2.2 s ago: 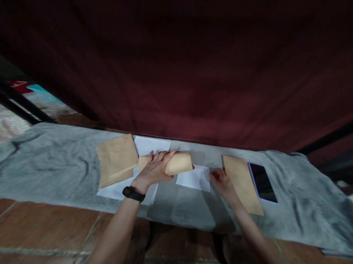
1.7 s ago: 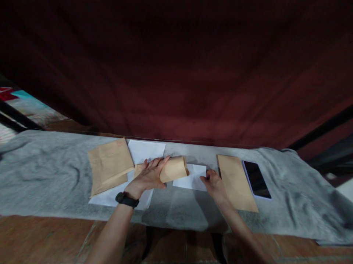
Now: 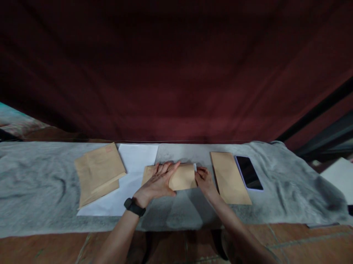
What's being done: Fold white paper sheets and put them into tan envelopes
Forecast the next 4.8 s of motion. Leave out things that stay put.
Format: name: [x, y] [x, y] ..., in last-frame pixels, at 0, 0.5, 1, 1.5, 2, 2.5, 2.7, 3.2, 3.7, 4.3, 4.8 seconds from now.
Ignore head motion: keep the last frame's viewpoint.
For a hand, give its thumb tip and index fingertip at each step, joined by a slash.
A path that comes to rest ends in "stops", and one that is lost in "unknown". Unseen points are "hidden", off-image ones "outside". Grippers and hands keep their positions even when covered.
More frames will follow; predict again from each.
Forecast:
tan envelope: [170, 177] [172, 176] [172, 177] [186, 159] [183, 162] [182, 166] stops
left hand: [174, 194]/[179, 163] [175, 192]/[181, 163] [174, 192]/[181, 163] [174, 165]/[160, 153] [179, 182]/[171, 166] [172, 187]/[171, 170] [176, 179]/[177, 168] [187, 160]/[188, 152] [191, 161]/[192, 153] [193, 176]/[195, 165] [195, 193]/[196, 178]

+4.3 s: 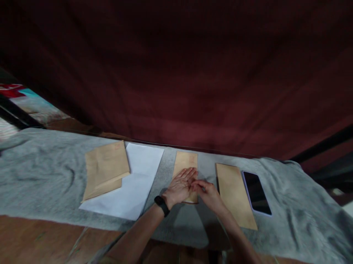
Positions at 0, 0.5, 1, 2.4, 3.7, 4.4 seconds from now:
left hand: [195, 186]/[199, 174] [196, 205]/[198, 189] [188, 205]/[196, 200] [178, 195]/[179, 181] [177, 195]/[173, 174] [181, 203]/[188, 203]
right hand: [195, 185]/[190, 187] [191, 179]/[187, 171] [187, 169]/[188, 159] [184, 195]/[180, 182] [180, 203]/[180, 185] [192, 176]/[192, 166]

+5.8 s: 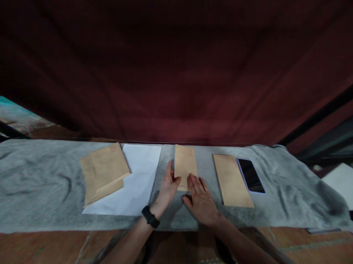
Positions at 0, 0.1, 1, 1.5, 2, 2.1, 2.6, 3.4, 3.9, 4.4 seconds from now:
tan envelope: [186, 167] [187, 167] [188, 177] stops
left hand: [181, 177]/[174, 161] [184, 175]/[179, 161] [180, 193]/[182, 176] [196, 204]/[202, 192] [192, 207]/[200, 200] [191, 208]/[198, 201] [190, 207]/[197, 203] [196, 175]/[198, 165] [199, 167]/[198, 157] [200, 177]/[199, 166]
right hand: [185, 196]/[187, 178] [188, 190]/[190, 173] [196, 186]/[191, 175] [189, 171]/[189, 161] [190, 170]/[191, 159] [190, 172]/[190, 162] [192, 189]/[188, 175] [193, 219]/[189, 195] [195, 228]/[185, 203] [197, 218]/[186, 204]

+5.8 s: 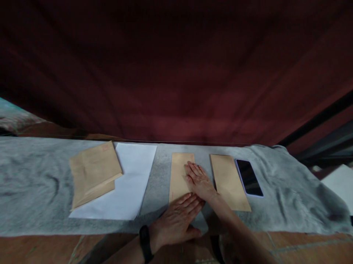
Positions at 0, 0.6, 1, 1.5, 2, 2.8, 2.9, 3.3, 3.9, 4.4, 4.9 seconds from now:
left hand: [202, 236]/[204, 205] [195, 249]/[206, 220] [182, 195]/[185, 197] [189, 180]/[189, 169] [193, 172]/[193, 161] [196, 187]/[197, 174] [197, 190]/[198, 176] [203, 214]/[204, 196] [205, 237]/[210, 218] [197, 220]/[199, 205] [197, 227]/[199, 210]
right hand: [188, 177]/[185, 166] [188, 175]/[190, 163] [182, 189]/[181, 174] [176, 223]/[172, 202] [180, 243]/[166, 219] [200, 173]/[195, 173] [201, 172]/[195, 172] [193, 177]/[187, 172] [186, 185]/[183, 173] [186, 179]/[184, 168] [186, 174]/[186, 163]

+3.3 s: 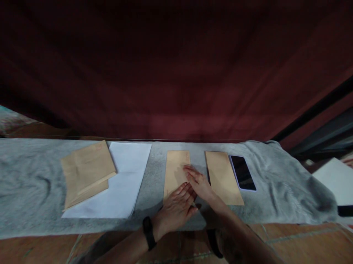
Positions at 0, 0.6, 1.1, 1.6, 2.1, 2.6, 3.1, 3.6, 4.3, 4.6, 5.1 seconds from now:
left hand: [197, 210]/[198, 192] [198, 232]/[203, 213] [191, 215]/[193, 202] [191, 222]/[193, 206] [185, 193]/[187, 180] [198, 220]/[198, 194] [198, 227]/[200, 200] [183, 198]/[188, 190] [175, 191]/[179, 174] [175, 181]/[177, 166] [179, 170]/[179, 159]
right hand: [187, 174]/[181, 170] [181, 182]/[178, 171] [181, 176]/[179, 165] [180, 171]/[181, 160] [182, 166]/[183, 157] [180, 162]/[183, 152] [175, 163]/[180, 154] [180, 167]/[186, 157] [184, 177]/[186, 164] [182, 185]/[185, 170] [173, 208]/[174, 189]

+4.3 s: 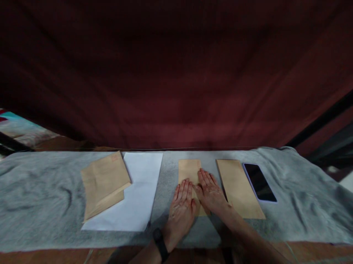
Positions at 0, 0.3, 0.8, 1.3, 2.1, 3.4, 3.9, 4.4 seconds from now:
tan envelope: [191, 186] [191, 187] [192, 186] [193, 186] [192, 186] [192, 188] [193, 185] [179, 170]
left hand: [190, 202]/[192, 184] [189, 191]/[190, 175] [193, 179]/[191, 168] [202, 177]/[202, 167] [208, 200]/[209, 184] [194, 207]/[197, 191] [190, 195]/[185, 179] [175, 181]/[175, 174]
right hand: [198, 186]/[199, 173] [197, 195]/[198, 179] [189, 221]/[189, 200] [182, 261]/[175, 223] [205, 198]/[200, 206] [209, 185]/[205, 185] [204, 181]/[205, 181] [203, 181]/[199, 180]

